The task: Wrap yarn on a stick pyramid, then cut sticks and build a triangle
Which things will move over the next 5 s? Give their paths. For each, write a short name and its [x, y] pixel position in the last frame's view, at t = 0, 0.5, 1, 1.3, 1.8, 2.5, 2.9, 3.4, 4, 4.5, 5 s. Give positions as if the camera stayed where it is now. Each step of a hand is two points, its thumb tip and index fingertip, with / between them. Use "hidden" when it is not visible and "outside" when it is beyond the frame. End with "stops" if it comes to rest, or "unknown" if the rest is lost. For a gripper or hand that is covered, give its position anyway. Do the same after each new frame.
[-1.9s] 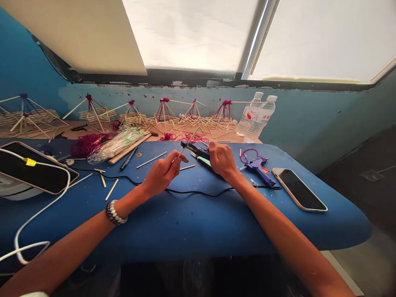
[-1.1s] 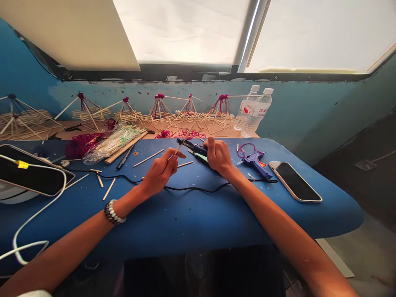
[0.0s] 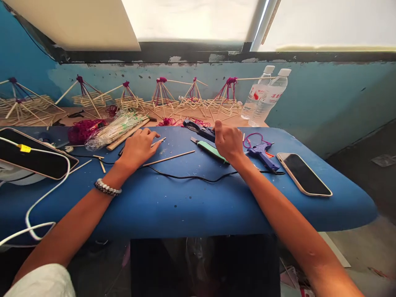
dark blue cutting pliers: [200, 130] [203, 128] [214, 125] [198, 133] [196, 136] [193, 139] [194, 139] [194, 137] [192, 136] [189, 136] [190, 134]
short wooden stick: [158, 142] [130, 155] stops
long wooden stick: [170, 158] [179, 150] [177, 124] [175, 121] [179, 125] [178, 123] stops
left hand: [163, 142]/[160, 141] [170, 155]/[169, 155] [170, 134]/[173, 143] [168, 134]/[173, 143] [169, 138]/[174, 145] [171, 141]/[173, 146] [169, 142]/[174, 145] [169, 142]/[174, 143] [169, 140]/[173, 142] [169, 138]/[173, 140] [168, 136]/[173, 137]
right hand: [215, 120]/[211, 138] [217, 114]/[208, 140] [203, 127]/[206, 133] [200, 141]/[202, 135] [197, 146]/[198, 138] [196, 147]/[195, 139] [197, 148]/[197, 141] [196, 146]/[197, 140] [183, 143]/[198, 142] [194, 134]/[199, 146] [196, 132]/[201, 147]

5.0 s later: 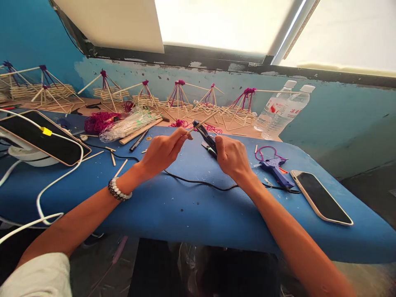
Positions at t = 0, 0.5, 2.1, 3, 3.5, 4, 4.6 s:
dark blue cutting pliers: [206, 137] [206, 136] [216, 117] [204, 120] [194, 132] [197, 121] [224, 133]
long wooden stick: [199, 124] [197, 124] [211, 93] [200, 97] [166, 141] [166, 141] [121, 164]
left hand: [186, 136]/[189, 138] [187, 136]/[190, 139] [229, 123]/[234, 123] [218, 124]/[219, 124] [212, 129]/[221, 132] [211, 115]/[225, 126] [139, 146]/[134, 146]
right hand: [215, 136]/[214, 152] [217, 134]/[217, 155] [234, 122]/[231, 118] [222, 119]/[210, 133] unknown

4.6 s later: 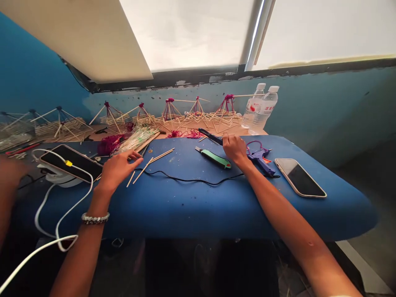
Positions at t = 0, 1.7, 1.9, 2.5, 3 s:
dark blue cutting pliers: [212, 138] [215, 138] [214, 139] [216, 150] [220, 156]
short wooden stick: [161, 155] [161, 155] [177, 158] [168, 152] [170, 153]
long wooden stick: [132, 177] [170, 150] hidden hidden hidden
short wooden stick: [160, 154] [160, 154] [173, 154] hidden hidden
left hand: [143, 160]/[140, 160] [176, 161]/[175, 163] [180, 157]/[177, 155] [164, 156]/[164, 151] [159, 156]/[165, 151]
right hand: [225, 134]/[222, 143] [225, 134]/[222, 143] [225, 135]/[222, 144] [222, 142]/[232, 148] [220, 148]/[225, 147]

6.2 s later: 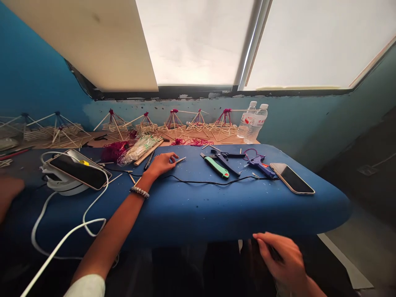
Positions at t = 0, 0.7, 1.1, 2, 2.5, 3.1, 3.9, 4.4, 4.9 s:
short wooden stick: [181, 160] [183, 160] [187, 153] [196, 150] [200, 156] stops
left hand: [177, 163]/[178, 160] [176, 163]/[178, 163] [184, 157]/[185, 157] [202, 148]/[201, 147] [205, 159]/[205, 162] [204, 160]/[204, 163] [204, 164]/[204, 164] [203, 164]/[201, 165] [203, 164]/[200, 165]
right hand: [260, 240]/[252, 241] [203, 146]/[203, 149] [208, 139]/[208, 144] [200, 141]/[196, 146] [199, 148]/[199, 150] [197, 152]/[197, 155] [197, 152]/[196, 157] stops

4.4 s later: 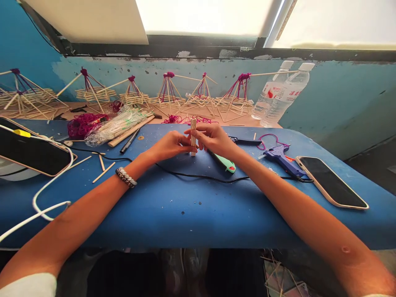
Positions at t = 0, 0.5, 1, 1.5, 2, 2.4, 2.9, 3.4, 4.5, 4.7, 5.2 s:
left hand: [198, 151]/[195, 152] [198, 151]/[195, 152] [199, 150]/[199, 151] [199, 150]/[200, 154] [198, 150]/[195, 154] [199, 149]/[196, 153] [199, 149]/[196, 154] [199, 152]/[191, 155] [197, 139]/[195, 146] [196, 138]/[192, 142] [197, 138]/[195, 144]
right hand: [188, 131]/[185, 139] [186, 132]/[186, 142] [187, 132]/[190, 142] [187, 133]/[194, 141] [185, 132]/[189, 141] [187, 133]/[191, 141] [187, 133]/[198, 140] [187, 133]/[190, 141] [188, 134]/[191, 137] stops

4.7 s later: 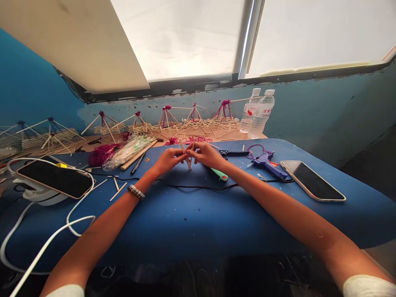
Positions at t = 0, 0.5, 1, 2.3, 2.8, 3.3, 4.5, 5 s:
short wooden stick: [185, 154] [187, 157] [189, 153] [191, 151] [181, 159] [174, 166] [171, 174] [172, 173]
long wooden stick: hidden hidden hidden hidden [198, 161] [188, 176] stops
left hand: [192, 156]/[190, 159] [192, 155]/[193, 161] [196, 156]/[195, 160] [198, 155]/[199, 156] [185, 155]/[180, 166] [178, 163]/[176, 157] [183, 162]/[182, 160] [183, 161]/[181, 160]
right hand: [186, 152]/[188, 154] [186, 147]/[188, 153] [185, 153]/[189, 155] [189, 141]/[195, 151] [185, 149]/[195, 155] [188, 154]/[192, 162] [264, 169]/[268, 166] [291, 160]/[293, 159]

